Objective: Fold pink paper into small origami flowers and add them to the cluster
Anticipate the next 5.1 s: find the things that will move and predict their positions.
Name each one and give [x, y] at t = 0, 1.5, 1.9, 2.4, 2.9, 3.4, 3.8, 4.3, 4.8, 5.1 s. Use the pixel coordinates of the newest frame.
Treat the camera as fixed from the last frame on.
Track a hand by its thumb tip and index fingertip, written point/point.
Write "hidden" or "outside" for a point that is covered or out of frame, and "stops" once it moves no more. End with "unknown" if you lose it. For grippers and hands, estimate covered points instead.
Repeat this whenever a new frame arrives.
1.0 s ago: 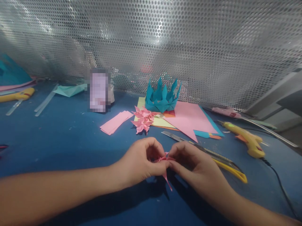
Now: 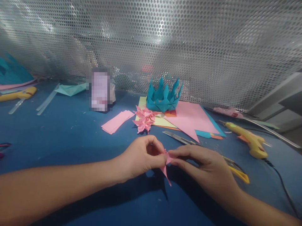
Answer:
left hand: [169, 159]/[161, 154] [167, 166]/[168, 168] [166, 158]/[162, 157] [170, 162]/[163, 156] [168, 164]/[163, 157] [168, 168]/[165, 164] [165, 166]/[164, 166] [168, 160]/[161, 153] [166, 165]/[162, 158] [164, 168]/[165, 166]
right hand: [172, 159]/[168, 157] [173, 158]/[175, 166] [174, 157]/[170, 158] [184, 159]/[172, 159] [176, 158]/[173, 162] [180, 162]/[176, 169] [176, 163]/[173, 168] [174, 155]/[170, 155] [177, 160]/[172, 163] [178, 164]/[172, 170]

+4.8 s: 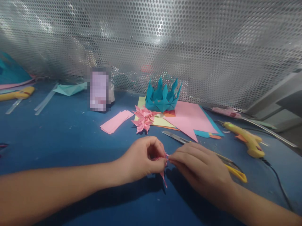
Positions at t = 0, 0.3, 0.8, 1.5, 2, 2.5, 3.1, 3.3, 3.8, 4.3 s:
small pink origami flower: [163, 163] [163, 166] [156, 130] [146, 125] stops
pink paper square: [183, 124] [183, 124] [183, 124] [189, 121] [176, 138] [172, 194] [167, 154] [169, 150] [166, 163] [171, 158]
left hand: [165, 164]/[161, 158] [163, 168]/[164, 166] [161, 134]/[160, 138] [150, 127]/[153, 123] [161, 137]/[156, 126] [173, 166]/[174, 161] [165, 152]/[166, 139] [165, 155]/[175, 144] [172, 161]/[161, 150] [171, 156]/[165, 158]
right hand: [175, 159]/[170, 163] [177, 164]/[170, 169] [190, 130]/[190, 120] [198, 127]/[195, 114] [203, 151]/[191, 146] [191, 184]/[188, 199] [186, 157]/[187, 162] [185, 149]/[189, 157] [180, 155]/[188, 158] [173, 171]/[165, 162]

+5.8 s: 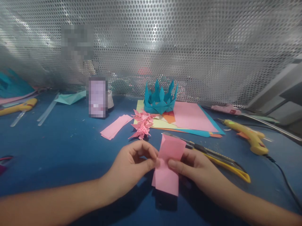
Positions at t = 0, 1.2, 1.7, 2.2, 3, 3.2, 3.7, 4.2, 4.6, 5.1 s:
pink paper square: [169, 164] [168, 173] [158, 167] stops
left hand: [161, 161]/[156, 159] [159, 167]/[166, 150] [153, 160]/[158, 150] [153, 163]/[157, 167] [149, 175]/[153, 169] [151, 175]/[154, 167] [151, 175]/[153, 173] [151, 175]/[155, 172] [151, 175]/[155, 173] [153, 179]/[160, 154]
right hand: [165, 161]/[164, 165] [169, 151]/[178, 157] [166, 168]/[158, 166] [163, 169]/[155, 166] [161, 171]/[154, 165] [161, 171]/[153, 166] [164, 164]/[169, 171] [161, 182]/[168, 190] [166, 156]/[164, 153] [164, 159]/[158, 139]

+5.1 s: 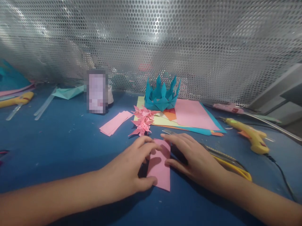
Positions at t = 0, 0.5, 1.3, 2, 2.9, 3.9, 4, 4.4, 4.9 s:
pink paper square: [160, 164] [165, 152] [169, 148] [167, 146] [166, 140] [166, 143] [166, 143] [169, 143] [161, 153]
left hand: [155, 179]/[163, 152] [155, 161]/[154, 137] [149, 154]/[159, 151] [162, 162]/[160, 156] [156, 150]/[145, 149] [160, 152]/[158, 138] [160, 152]/[160, 139] [154, 141]/[148, 141] unknown
right hand: [167, 158]/[161, 137] [179, 144]/[173, 131] [180, 148]/[186, 149] [172, 157]/[173, 159] [173, 149]/[188, 155] [173, 148]/[176, 148] [173, 148]/[175, 147] [176, 145]/[179, 147] [171, 151]/[171, 151]

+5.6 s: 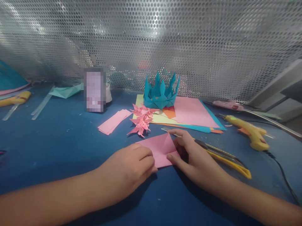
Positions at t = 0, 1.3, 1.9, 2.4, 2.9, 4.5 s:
left hand: [156, 168]/[157, 173] [145, 170]/[160, 168] [147, 171]/[163, 168] [143, 177]/[146, 181] [137, 174]/[144, 186] [132, 167]/[147, 174]
right hand: [171, 153]/[168, 133] [170, 155]/[169, 148] [168, 156]/[170, 151] [168, 156]/[171, 153] [177, 154]/[173, 155] [174, 177]/[152, 169]

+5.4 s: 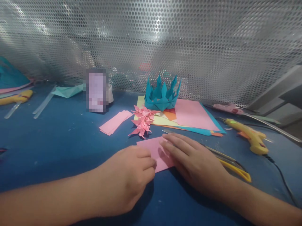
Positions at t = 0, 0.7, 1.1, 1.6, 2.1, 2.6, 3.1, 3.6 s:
pink paper square: [158, 154] [161, 157] [162, 161] [163, 166] [161, 165] [161, 164] [164, 164] [166, 166]
right hand: [175, 157]/[160, 147] [170, 153]/[160, 139] [169, 152]/[162, 141] [171, 165]/[162, 165] [172, 167]/[163, 167] [173, 165]/[165, 169] [185, 178]/[176, 175] [189, 178]/[174, 168]

